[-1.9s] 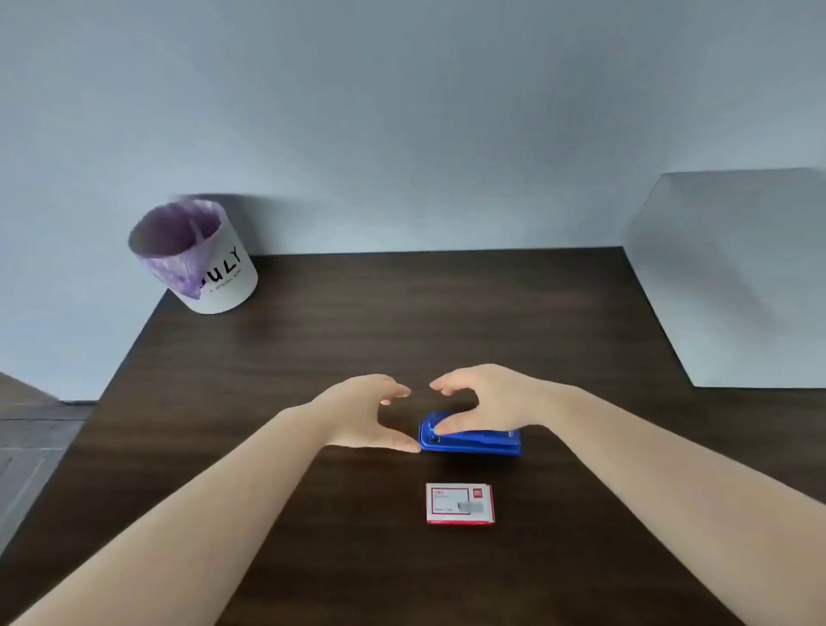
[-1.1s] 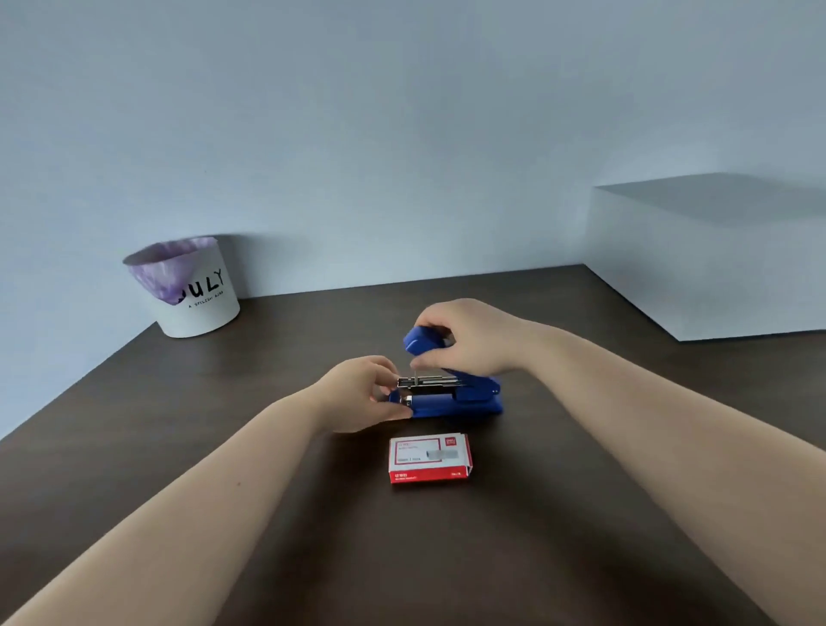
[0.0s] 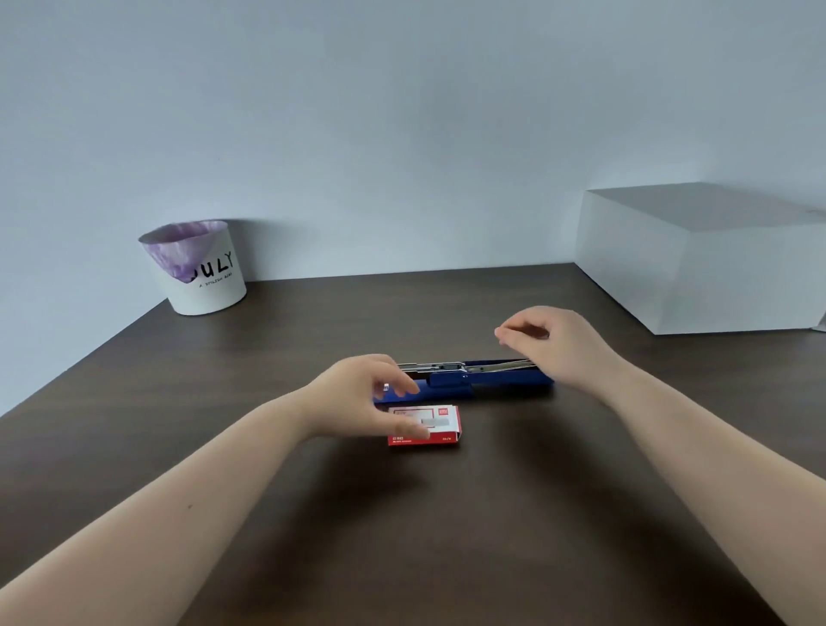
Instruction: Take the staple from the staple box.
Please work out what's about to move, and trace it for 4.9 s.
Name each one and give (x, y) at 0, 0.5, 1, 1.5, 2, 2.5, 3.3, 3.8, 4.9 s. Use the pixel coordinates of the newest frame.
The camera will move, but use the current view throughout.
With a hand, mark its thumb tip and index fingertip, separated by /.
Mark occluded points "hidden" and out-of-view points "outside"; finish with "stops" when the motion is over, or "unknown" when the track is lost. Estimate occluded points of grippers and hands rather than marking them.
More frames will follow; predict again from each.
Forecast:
red and white staple box: (426, 425) (421, 403) (413, 387) (400, 378) (405, 365) (407, 372) (394, 374) (394, 376) (413, 396)
silver strip of staples: hidden hidden hidden hidden (455, 381) (471, 366) (496, 342) (475, 379) hidden
left hand: (427, 429)/(422, 397) (426, 420)/(423, 387) (421, 406)/(414, 376) (404, 394)/(400, 362) (411, 380)/(411, 348) (412, 387)/(412, 354) (398, 390)/(397, 358) (397, 394)/(391, 360) (420, 417)/(416, 380)
right hand: (498, 328)/(496, 336) (435, 385)/(427, 390) (440, 389)/(450, 389) (475, 391)/(465, 360) (484, 376)/(464, 370) (448, 397)/(439, 377) (487, 349)/(481, 342) (463, 364)/(453, 372) (440, 385)/(431, 390)

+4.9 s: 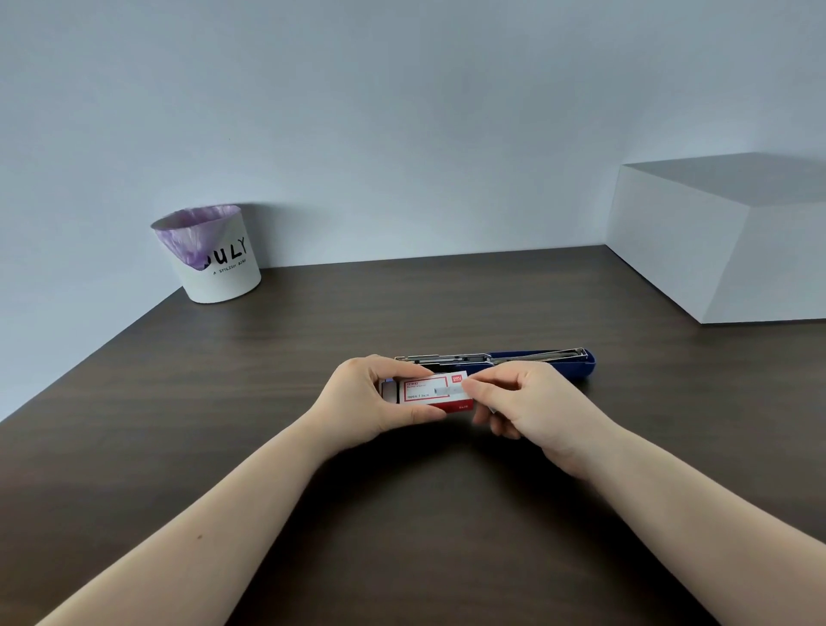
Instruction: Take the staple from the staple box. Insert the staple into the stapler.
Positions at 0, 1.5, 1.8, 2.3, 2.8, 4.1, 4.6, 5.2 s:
blue stapler: (488, 363) (488, 363) (488, 363) (488, 363) (488, 363) (438, 370) stops
red and white staple box: (435, 391) (440, 425) (440, 422) (435, 417) (433, 416) (442, 417) stops
silver strip of staples: hidden (458, 335) (460, 359) (458, 413) (460, 413) (445, 355) stops
left hand: (442, 414)/(439, 374) (406, 444)/(406, 400) (410, 444)/(404, 406) (393, 419)/(393, 411) (402, 416)/(407, 399) (413, 390)/(412, 360) (414, 390)/(406, 374) (415, 392)/(403, 376)
right hand: (465, 380)/(455, 385) (451, 344)/(445, 325) (456, 370)/(454, 363) (449, 430)/(438, 407) (451, 430)/(439, 406) (439, 356)/(441, 359) (435, 360)/(437, 361) (461, 359)/(453, 371)

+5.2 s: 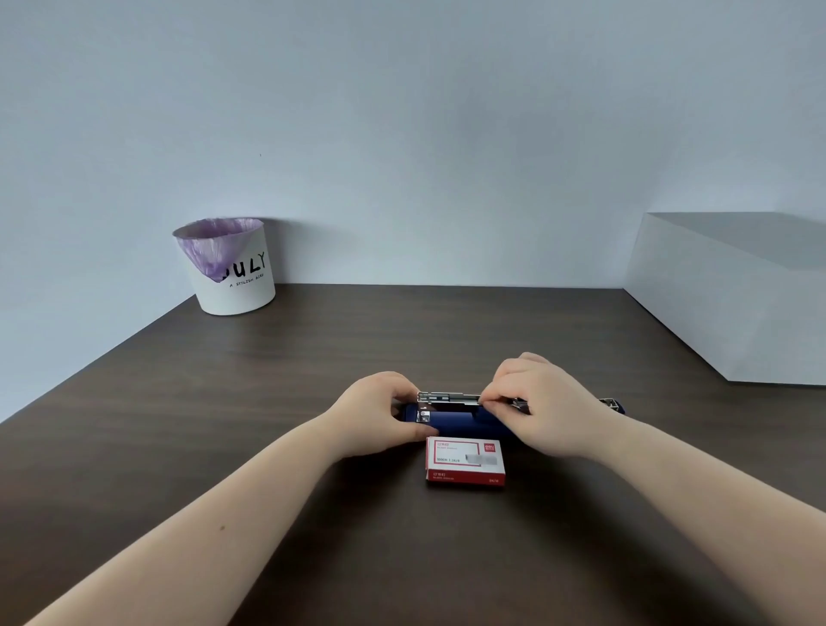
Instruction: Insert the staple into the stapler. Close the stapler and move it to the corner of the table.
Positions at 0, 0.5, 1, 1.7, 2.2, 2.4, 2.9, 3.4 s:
blue stapler: (472, 416) (492, 426) (519, 433) (486, 423) (510, 390) (537, 359) (613, 295) (615, 282)
silver strip of staples: (470, 399) (446, 396) hidden hidden hidden hidden hidden hidden
left hand: (436, 430)/(423, 412) (437, 430)/(424, 413) (425, 424)/(420, 402) (425, 421)/(421, 398) (423, 395)/(420, 371) (444, 349)/(434, 363) (530, 310)/(518, 320) (538, 307)/(527, 316)
right hand: (488, 401)/(478, 411) (483, 404)/(456, 389) (566, 423)/(566, 410) (462, 388)/(449, 358) (500, 384)/(493, 373) (525, 363)/(521, 354) (631, 301)/(640, 307) (619, 283)/(628, 275)

